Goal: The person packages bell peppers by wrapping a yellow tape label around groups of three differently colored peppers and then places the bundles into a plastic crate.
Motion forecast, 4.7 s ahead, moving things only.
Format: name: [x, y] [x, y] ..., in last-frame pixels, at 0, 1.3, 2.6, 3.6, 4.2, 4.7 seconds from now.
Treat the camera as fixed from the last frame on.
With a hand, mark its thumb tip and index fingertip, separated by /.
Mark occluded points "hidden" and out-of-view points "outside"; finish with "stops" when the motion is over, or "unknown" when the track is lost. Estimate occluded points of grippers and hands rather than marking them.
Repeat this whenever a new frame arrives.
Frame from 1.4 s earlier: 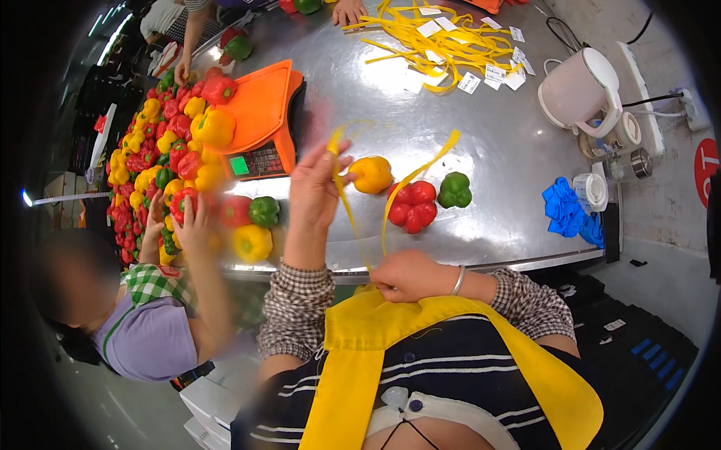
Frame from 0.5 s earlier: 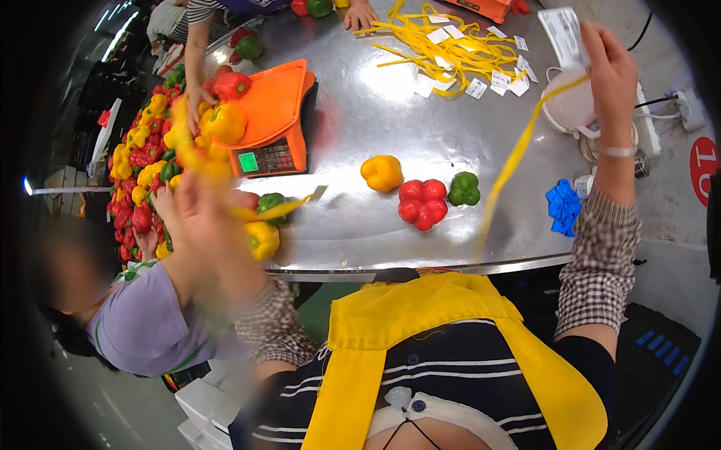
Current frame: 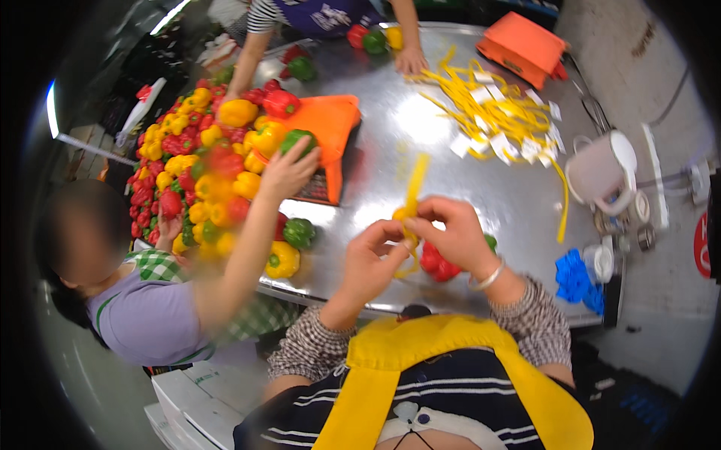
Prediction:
yellow mesh sleeve with white tag: [411, 208] [410, 236] [436, 278] [444, 267] [444, 263] [443, 258]
left hand: [409, 242]/[407, 228] [368, 202]/[369, 204] [414, 257]/[416, 259] [424, 241]/[428, 241] [419, 243]/[425, 244] [416, 247]/[417, 243]
right hand: [409, 225]/[413, 217] [452, 228]/[455, 232] [464, 270]/[457, 265] [469, 246]/[466, 252] [469, 252]/[466, 261] [469, 253]/[467, 256]

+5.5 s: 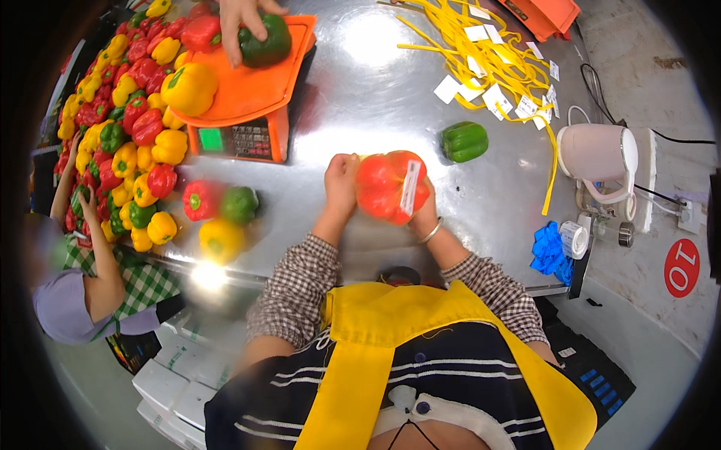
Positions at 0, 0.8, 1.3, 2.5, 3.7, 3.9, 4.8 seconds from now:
yellow mesh sleeve with white tag: [390, 182] [467, 187] [513, 222] [433, 227] [421, 226] [424, 221] [421, 161]
red bell pepper: [392, 187] [482, 211] [533, 253] [438, 269] [417, 261] [422, 259] [417, 202]
yellow bell pepper: hidden [458, 169] [509, 201] [433, 204] [424, 218] [426, 215] [423, 150]
green bell pepper: [463, 142] [463, 142] [463, 142] [463, 142] [463, 142] [463, 142] [433, 100]
left hand: [352, 157]/[357, 163] [435, 142]/[430, 146] [485, 163]/[487, 169] [400, 173]/[402, 180] [401, 169]/[400, 172] [409, 162]/[409, 165] [406, 90]/[403, 92]
right hand: [402, 175]/[403, 174] [487, 190]/[473, 176] [529, 193]/[509, 181] [457, 185]/[447, 179] [438, 171]/[430, 164] [438, 164]/[431, 160] [451, 120]/[452, 119]

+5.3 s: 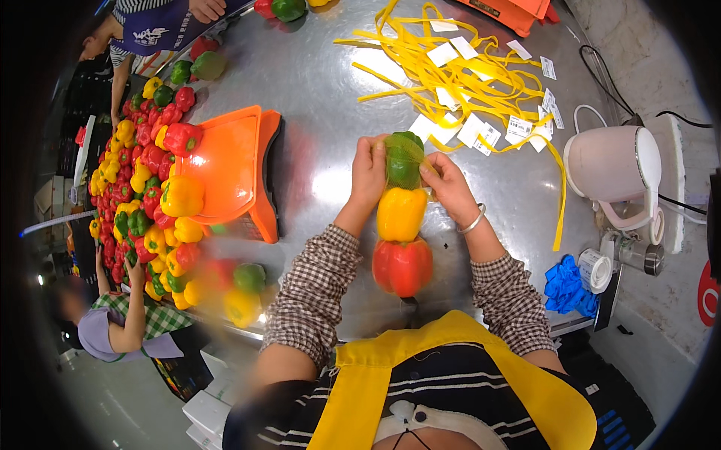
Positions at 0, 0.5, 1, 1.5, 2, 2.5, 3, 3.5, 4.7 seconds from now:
yellow mesh sleeve with white tag: [402, 216] [413, 298] [388, 417] [361, 398] [371, 346] [428, 271] [428, 273] [438, 273] [436, 277]
red bell pepper: [402, 267] [402, 334] [383, 376] [365, 413] [359, 360] [379, 296] [353, 284] [355, 284] [377, 309]
yellow bell pepper: [401, 214] [413, 311] [391, 363] [369, 410] [367, 350] [421, 272] [422, 277] [410, 293] [407, 292]
green bell pepper: [403, 160] [410, 260] [384, 371] [373, 349] [395, 310] [467, 249] [450, 255] stops
left hand: [382, 143]/[386, 145] [386, 254]/[377, 249] [344, 433]/[344, 436] [386, 375]/[373, 337] [398, 335]/[391, 306] [400, 304]/[404, 251] [430, 291]/[424, 239] [437, 290]/[448, 241] [457, 288]/[456, 234]
right hand: [421, 168]/[421, 168] [451, 273]/[454, 260] [462, 400]/[458, 399] [377, 425]/[360, 432] [380, 325]/[371, 289] [483, 241]/[480, 229] [485, 256]/[475, 245] [498, 251]/[483, 241] [499, 240]/[490, 237]

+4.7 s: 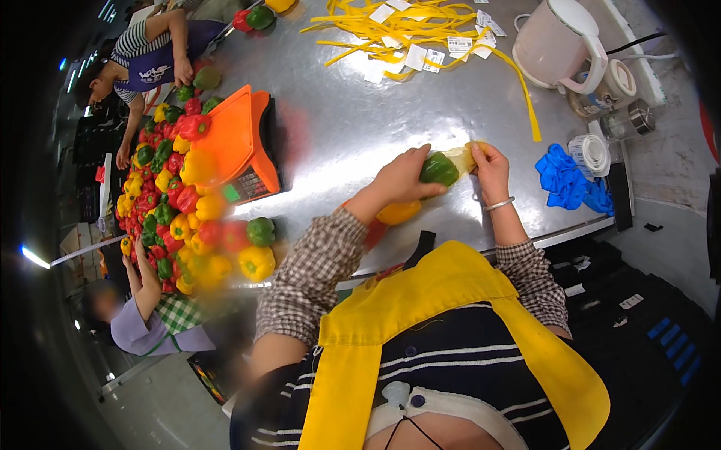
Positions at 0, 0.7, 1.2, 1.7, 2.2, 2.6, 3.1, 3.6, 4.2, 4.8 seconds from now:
yellow mesh sleeve with white tag: [422, 191] [345, 213] [292, 289] [292, 293] [290, 291] [299, 279] [309, 282] [297, 285] [309, 255] [267, 156]
red bell pepper: [373, 233] [352, 243] [296, 299] [288, 306] [287, 304] [297, 293] [307, 294] [291, 298] [306, 275] [278, 190]
yellow bell pepper: [398, 211] [348, 224] [293, 294] [291, 300] [290, 297] [300, 286] [309, 287] [296, 289] [309, 258] [268, 162]
green bell pepper: [438, 171] [344, 188] [289, 285] [293, 286] [285, 278] [294, 263] [311, 272] [301, 274] [311, 235] [260, 116]
left hand: [442, 193]/[429, 146] [325, 180]/[347, 162] [278, 255]/[270, 250] [304, 268]/[294, 247] [248, 264]/[231, 240] [291, 242]/[286, 234] [297, 250]/[287, 248] [308, 253]/[306, 234] [294, 226]/[288, 186] [180, 187]/[189, 172]
right hand: [474, 144]/[466, 145] [377, 200]/[353, 150] [294, 270]/[281, 254] [276, 265]/[265, 261] [308, 247]/[302, 234] [308, 247]/[289, 224] [320, 244]/[301, 231] [304, 247]/[287, 240] [304, 202]/[314, 207] [249, 72]/[253, 60]

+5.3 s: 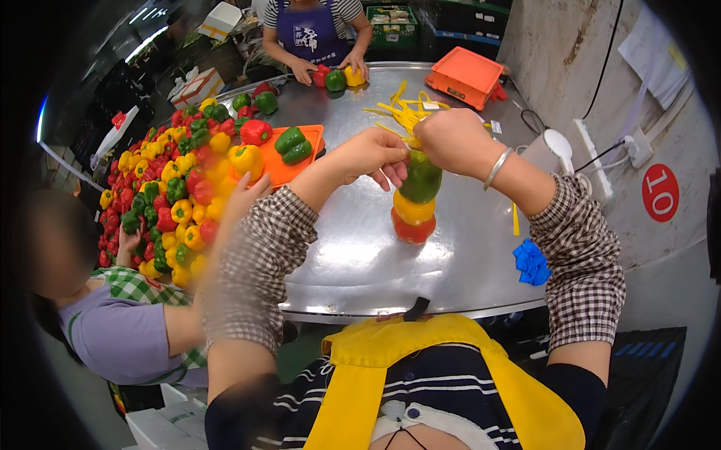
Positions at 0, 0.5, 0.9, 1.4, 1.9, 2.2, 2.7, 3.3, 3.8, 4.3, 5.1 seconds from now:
yellow mesh sleeve with white tag: [416, 201] [413, 221] [416, 215] [417, 210] [414, 217] [413, 214] [411, 208] [424, 199] [415, 191] [411, 190] [401, 193]
red bell pepper: [413, 227] [414, 233] [427, 230] [427, 225] [432, 227] [430, 225] [427, 221] [440, 209] [435, 204] [429, 202] [421, 209]
yellow bell pepper: [413, 207] [413, 222] [418, 218] [417, 213] [417, 221] [416, 218] [414, 214] [427, 201] [420, 194] [415, 193] [406, 198]
green bell pepper: [419, 178] [401, 211] [403, 198] [411, 193] [405, 203] [404, 200] [404, 194] [409, 189] [400, 179] [398, 181] [392, 182]
left hand: [408, 153]/[407, 163] [394, 175]/[393, 192] [388, 178]/[391, 185] [397, 173]/[393, 172] [381, 165]/[380, 187] [375, 180]/[376, 191] [388, 186]/[386, 191] [381, 185]/[397, 179] [383, 160]/[386, 159] [382, 163]/[384, 161] [380, 165]/[378, 165]
right hand: [430, 144]/[434, 142] [397, 188]/[399, 183] [407, 180]/[406, 183] [415, 176]/[417, 175] [401, 171]/[402, 164] [391, 190]/[393, 184] [412, 187]/[413, 184] [403, 174]/[402, 171] [388, 163]/[390, 161] [390, 168]/[389, 167] [394, 166]/[395, 164]

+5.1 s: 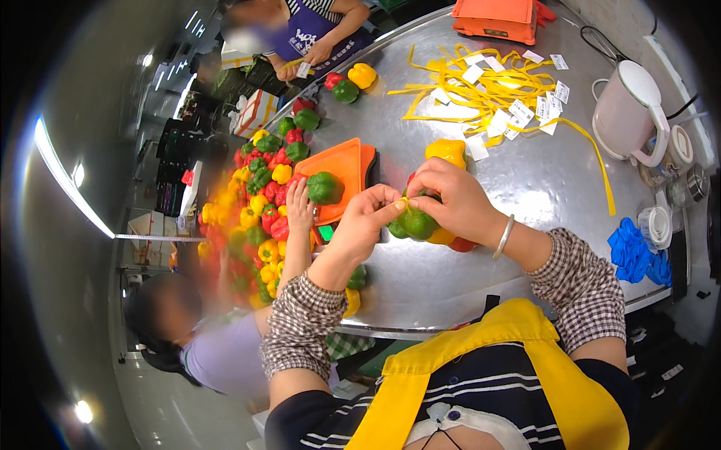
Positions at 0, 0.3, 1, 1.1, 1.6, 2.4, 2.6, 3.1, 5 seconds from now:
yellow mesh sleeve with white tag: [434, 229] [438, 230] [430, 238] [432, 235] [438, 227] [437, 221] [445, 218] [472, 191] [506, 435]
red bell pepper: [461, 243] [463, 242] [458, 247] [458, 245] [456, 240] [457, 237] [462, 234] [468, 229] [507, 415]
yellow bell pepper: [440, 234] [443, 234] [435, 241] [435, 238] [439, 233] [440, 226] [446, 223] [468, 195] [506, 435]
green bell pepper: [420, 219] [422, 221] [413, 228] [416, 224] [427, 212] [427, 204] [436, 197] [488, 163] outside
left hand: [402, 201]/[400, 200] [406, 201]/[406, 200] [400, 201]/[402, 199] [403, 200]/[404, 200] [415, 184]/[418, 184] [424, 181]/[426, 178] [432, 175]/[433, 169] [448, 126]/[457, 119] [513, 339]/[540, 336]
right hand: [415, 201]/[417, 197] [418, 206]/[421, 202] [414, 210]/[401, 207] [416, 208]/[405, 203] [418, 181]/[423, 177] [418, 160]/[434, 159] [430, 151]/[445, 151] [463, 200]/[476, 167] [506, 435]/[494, 429]

